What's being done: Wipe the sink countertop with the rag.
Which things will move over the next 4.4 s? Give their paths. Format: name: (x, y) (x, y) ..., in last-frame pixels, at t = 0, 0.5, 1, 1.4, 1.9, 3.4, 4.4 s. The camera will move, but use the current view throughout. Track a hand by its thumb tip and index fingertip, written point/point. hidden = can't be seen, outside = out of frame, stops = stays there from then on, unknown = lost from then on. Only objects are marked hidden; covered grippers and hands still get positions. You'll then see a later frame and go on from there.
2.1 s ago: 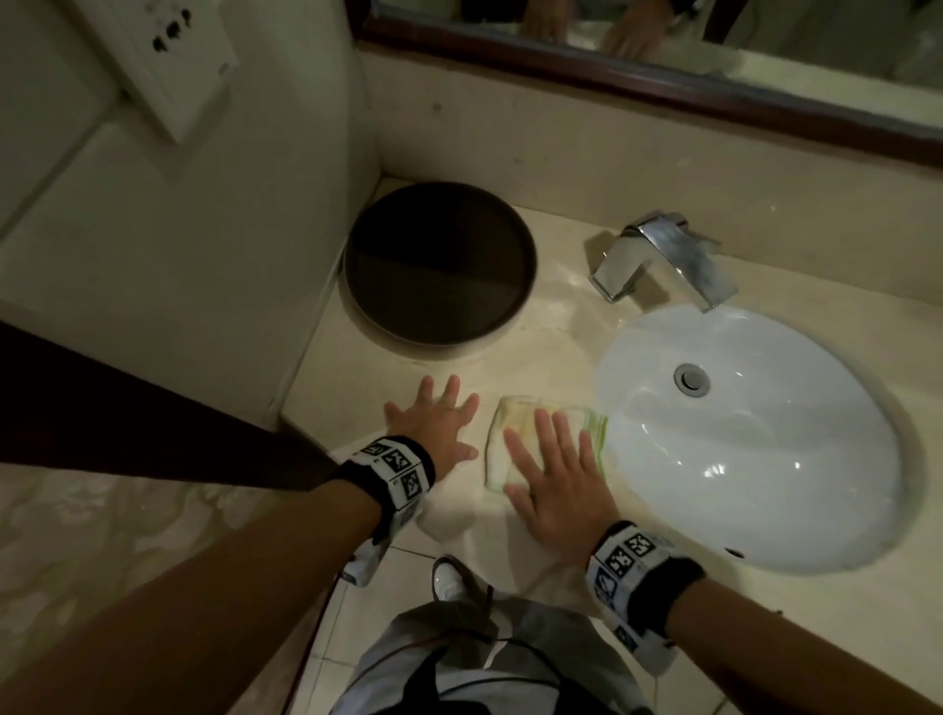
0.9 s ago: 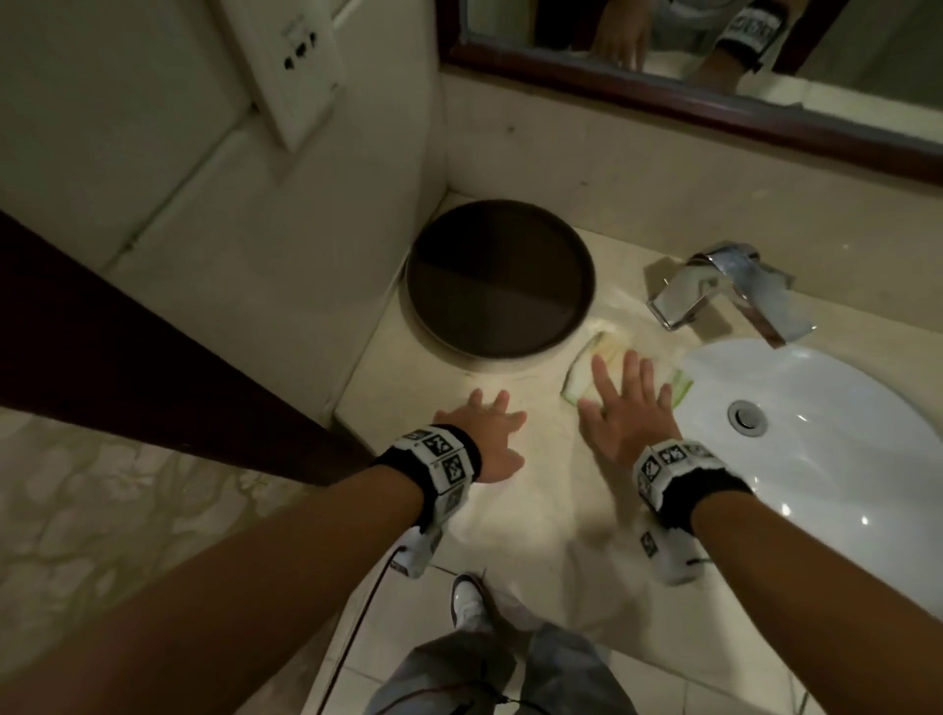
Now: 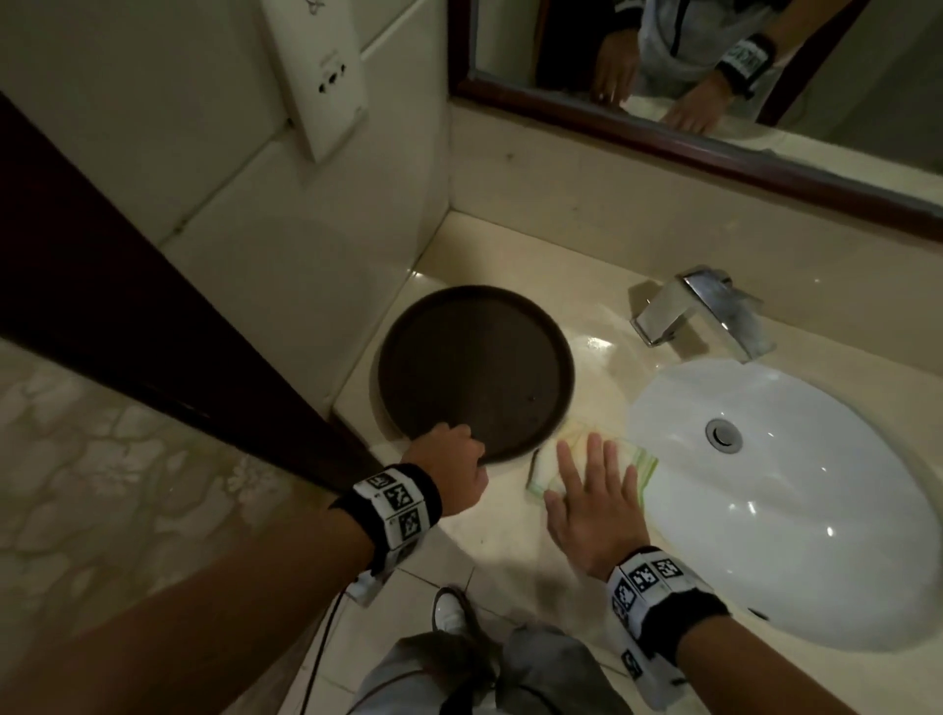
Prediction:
pale rag with green trim: (591, 472) (595, 460) (594, 398) (566, 329) (575, 349) (528, 318) (560, 348)
round dark brown tray: (476, 373) (443, 431) (439, 431) (444, 448) stops
left hand: (485, 463)/(470, 462) (474, 522)/(468, 525) (479, 485)/(460, 390) (474, 507)/(465, 406) (476, 507)/(466, 407) (473, 508)/(465, 406) (463, 471)/(454, 392)
right hand: (553, 490)/(564, 442) (550, 491)/(560, 448) (552, 419)/(560, 379) (528, 342)/(537, 307) (542, 367)/(546, 333) (500, 332)/(493, 303) (528, 363)/(517, 332)

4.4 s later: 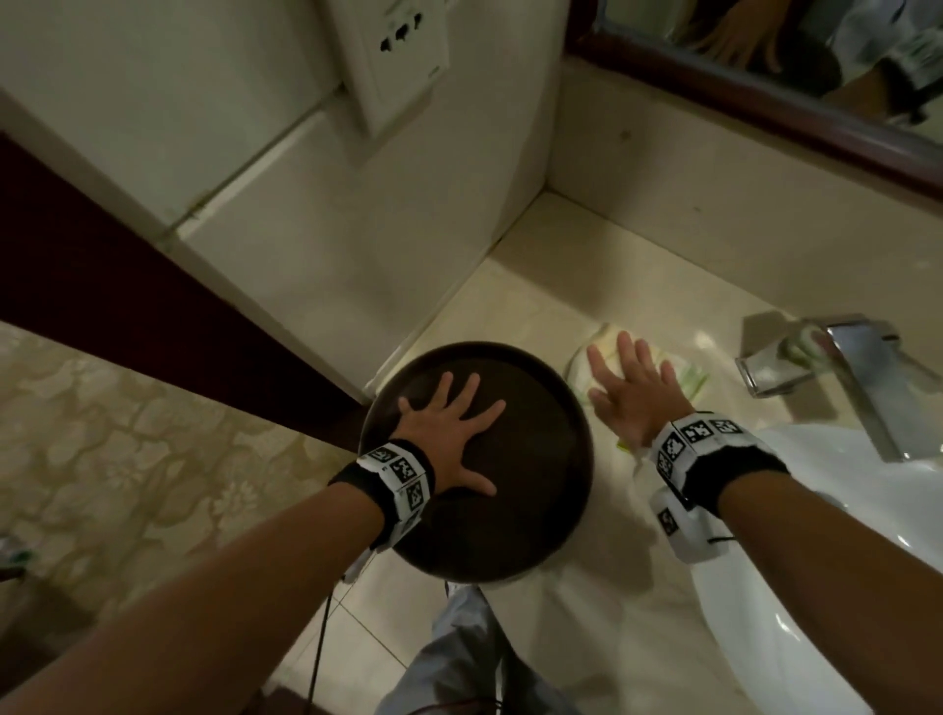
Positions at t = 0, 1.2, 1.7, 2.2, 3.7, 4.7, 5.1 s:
pale rag with green trim: (637, 377) (621, 372) (635, 337) (642, 290) (502, 309) (650, 275) (692, 331)
right hand: (594, 387)/(590, 346) (580, 385)/(577, 347) (599, 344)/(600, 308) (601, 305)/(607, 272) (467, 332)/(463, 291) (610, 286)/(617, 257) (661, 345)/(671, 306)

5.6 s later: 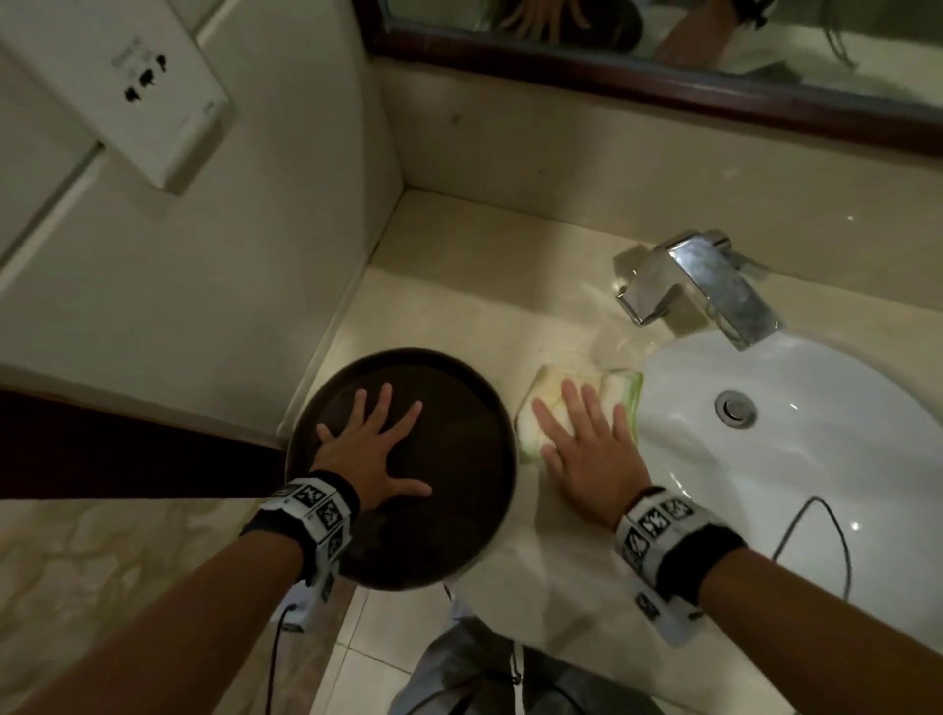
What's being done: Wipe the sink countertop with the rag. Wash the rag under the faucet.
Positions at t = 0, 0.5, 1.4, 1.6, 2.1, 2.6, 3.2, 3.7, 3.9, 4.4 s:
pale rag with green trim: (579, 411) (580, 424) (577, 423) (576, 423) (570, 494) (577, 547) (592, 561) (683, 559) (726, 515) (726, 428)
round dark brown tray: (401, 469) (431, 377) (467, 283) (464, 295) (460, 303) stops
left hand: (429, 493)/(419, 405) (466, 392)/(437, 325) (497, 301)/(472, 241) (494, 313)/(480, 274) (528, 444)/(534, 421) (555, 495)/(556, 482) (559, 527)/(578, 503) (650, 498)/(676, 485) (676, 465)/(694, 455) (681, 389)/(696, 385)
right hand: (551, 453)/(544, 416) (550, 460)/(544, 422) (545, 459)/(540, 428) (547, 448)/(538, 402) (535, 535)/(524, 476) (587, 572)/(567, 551) (616, 527)/(600, 500) (706, 529)/(714, 533) (734, 495)/(743, 495) (805, 322)/(786, 330)

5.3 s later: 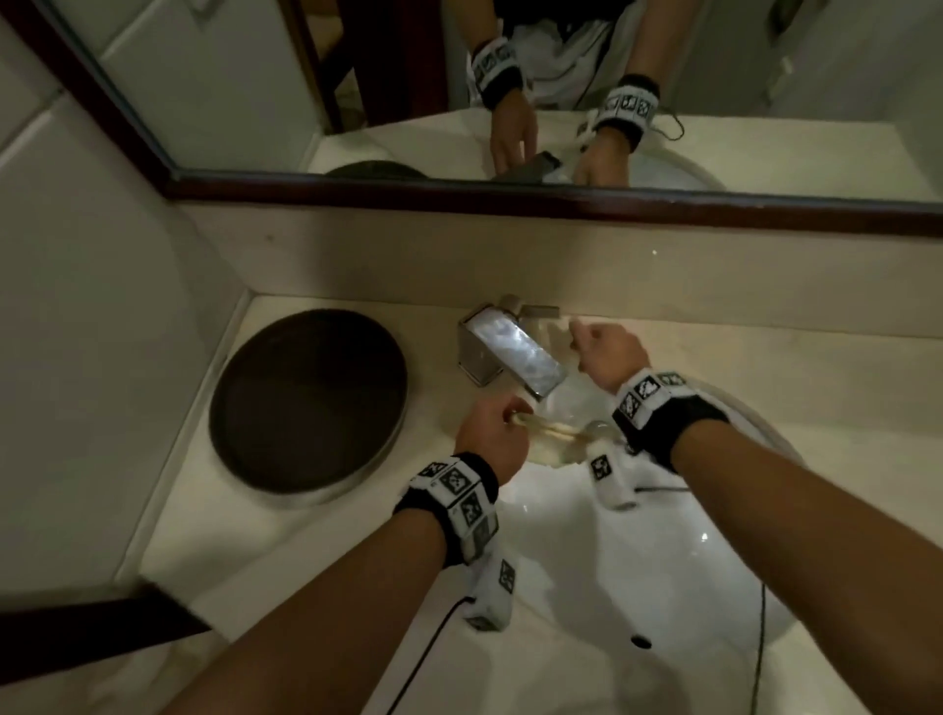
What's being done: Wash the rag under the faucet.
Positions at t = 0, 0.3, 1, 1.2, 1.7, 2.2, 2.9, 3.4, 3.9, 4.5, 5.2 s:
pale rag with green trim: (556, 438) (572, 432) (579, 436) (573, 429) (569, 443) (586, 440) (565, 424) (559, 433) (564, 432) (565, 435) (575, 429)
left hand: (518, 422)/(534, 414) (553, 415)/(557, 388) (542, 425)/(544, 413) (548, 409)/(549, 396) (562, 427)/(562, 397) (539, 440)/(546, 412) (561, 441)/(545, 412) (565, 434)/(552, 407) (581, 462)/(567, 425) (586, 465)/(571, 421) (559, 432)/(558, 421)
right hand: (570, 320)/(574, 357) (564, 414)/(556, 422) (598, 407)/(594, 416) (579, 438)/(582, 393) (563, 431)/(558, 435) (600, 396)/(595, 405) (574, 385)/(565, 391) (551, 390)/(547, 403) (565, 397)/(552, 413) (556, 403)/(557, 412) (589, 380)/(573, 400)

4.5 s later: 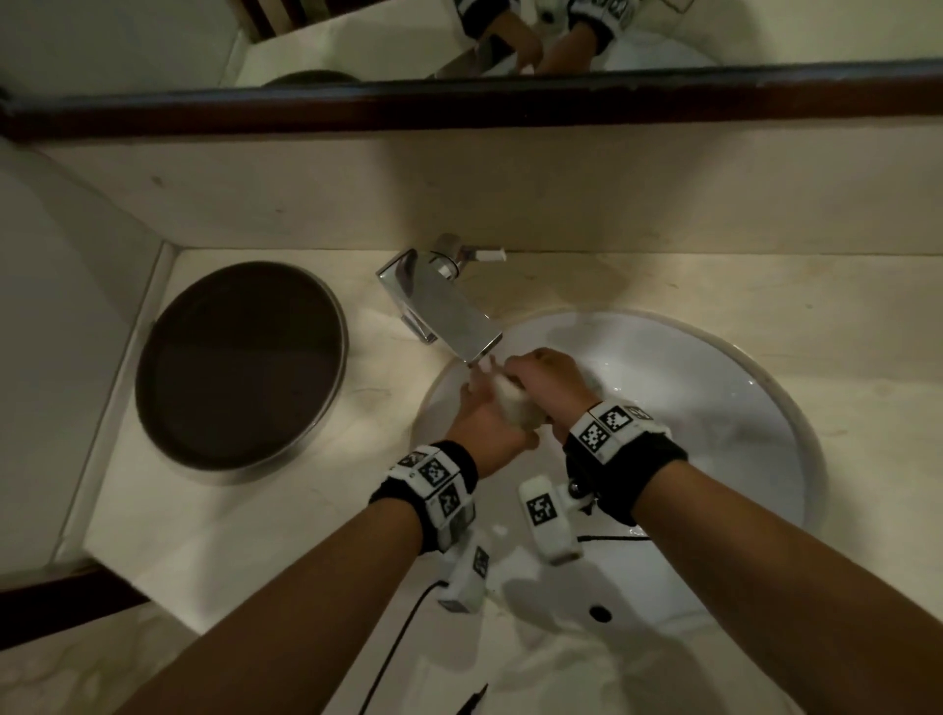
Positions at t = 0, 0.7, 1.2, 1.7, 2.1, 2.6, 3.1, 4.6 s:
pale rag with green trim: (514, 400) (528, 391) (517, 392) (501, 400) (506, 398) (528, 385) (510, 399) (502, 364)
left hand: (537, 434)/(525, 382) (508, 396)/(510, 383) (503, 381)/(507, 364) (526, 433)/(521, 413) (539, 431)/(531, 409) (503, 379)/(520, 354) (502, 404)/(502, 402) (506, 392)/(506, 360)
right hand: (503, 364)/(505, 374) (545, 334)/(530, 356) (513, 342)/(504, 359) (488, 364)/(490, 382) (503, 348)/(507, 371) (531, 340)/(514, 378) (503, 353)/(497, 374) (494, 325)/(502, 247)

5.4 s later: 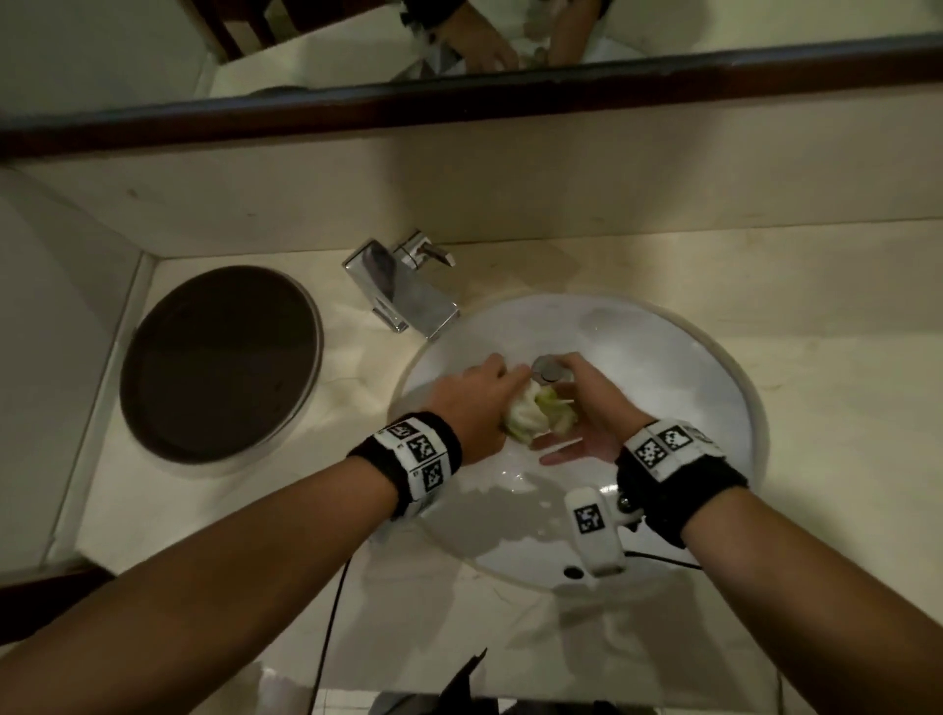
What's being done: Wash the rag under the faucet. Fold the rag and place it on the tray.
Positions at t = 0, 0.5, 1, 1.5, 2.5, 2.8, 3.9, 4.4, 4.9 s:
pale rag with green trim: (536, 411) (572, 412) (578, 351) (563, 399) (605, 368) (601, 350) (598, 359) (583, 376) (452, 470)
left hand: (508, 420)/(525, 377) (541, 418)/(546, 397) (591, 368)/(584, 381) (614, 423)/(612, 416) (586, 352)/(584, 328) (591, 366)/(585, 369) (626, 393)/(607, 383) (586, 423)/(576, 351) (445, 467)/(447, 429)
right hand: (546, 365)/(526, 402) (561, 376)/(548, 390) (574, 310)/(592, 344) (573, 322)/(593, 356) (600, 325)/(583, 349) (601, 302)/(615, 334) (592, 307)/(624, 338) (612, 346)/(572, 327) (494, 416)/(490, 426)

